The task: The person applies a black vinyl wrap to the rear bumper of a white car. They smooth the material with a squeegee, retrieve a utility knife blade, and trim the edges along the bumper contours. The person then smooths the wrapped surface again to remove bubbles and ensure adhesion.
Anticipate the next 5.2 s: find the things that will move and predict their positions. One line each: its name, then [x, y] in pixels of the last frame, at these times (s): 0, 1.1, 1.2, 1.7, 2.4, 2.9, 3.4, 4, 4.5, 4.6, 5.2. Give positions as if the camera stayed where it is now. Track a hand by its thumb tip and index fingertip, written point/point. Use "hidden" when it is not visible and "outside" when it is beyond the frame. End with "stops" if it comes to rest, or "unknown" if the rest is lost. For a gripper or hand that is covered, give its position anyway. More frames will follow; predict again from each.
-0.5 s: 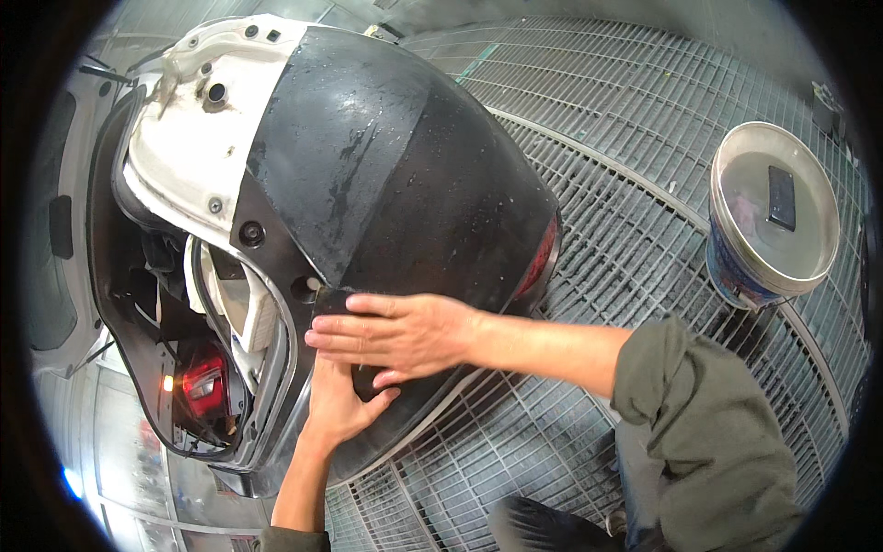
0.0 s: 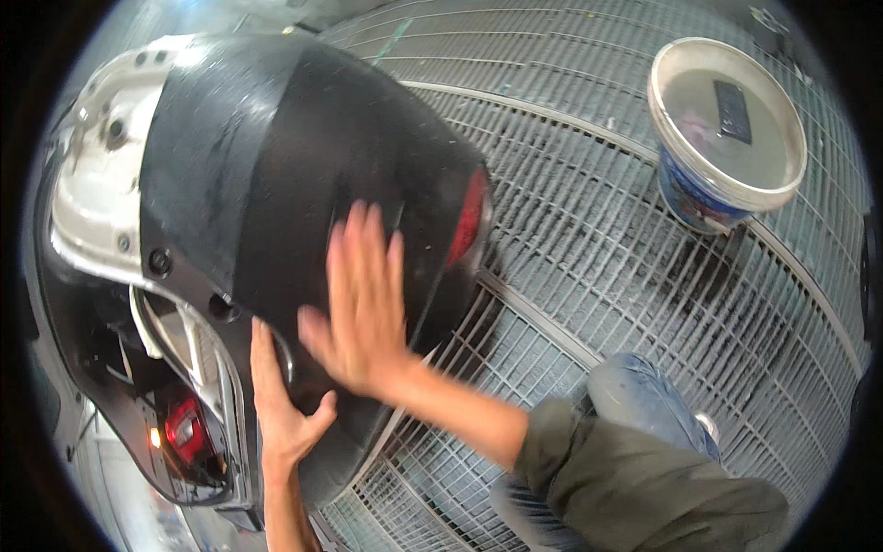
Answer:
thin black sanding pad: [366, 237] [434, 148] [407, 240] [324, 277] [418, 186] [450, 159] [435, 148] [436, 157] [436, 164] [436, 166] [377, 332]
left hand: [324, 396]/[261, 323] [303, 405]/[251, 343] [302, 403]/[252, 342] [291, 401]/[246, 343] [278, 407]/[238, 357] [281, 424]/[239, 373] [294, 406]/[249, 363] [283, 397]/[237, 360] [285, 392]/[235, 353] [287, 393]/[235, 355] [234, 399]/[197, 368]
right hand: [301, 320]/[337, 234] [379, 174]/[424, 135] [349, 305]/[396, 229] [294, 345]/[310, 246] [437, 120]/[450, 144] [432, 117]/[435, 142] [392, 177]/[428, 138] [417, 144]/[447, 137] [428, 138]/[446, 133] [409, 166]/[436, 140] [378, 382]/[393, 327]

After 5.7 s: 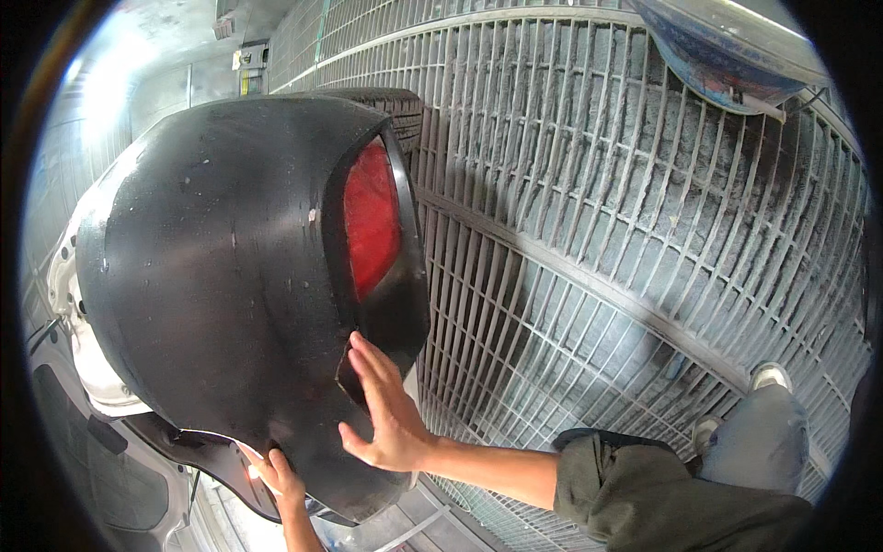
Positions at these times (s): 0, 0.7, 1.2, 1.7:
thin black sanding pad: [355, 373] [367, 337] [348, 280] [342, 149]
left hand: [266, 449]/[232, 426] [284, 440]/[240, 419] stops
right hand: [343, 418]/[355, 346] [359, 360]/[364, 306] [328, 308]/[355, 251] [313, 154]/[350, 154]

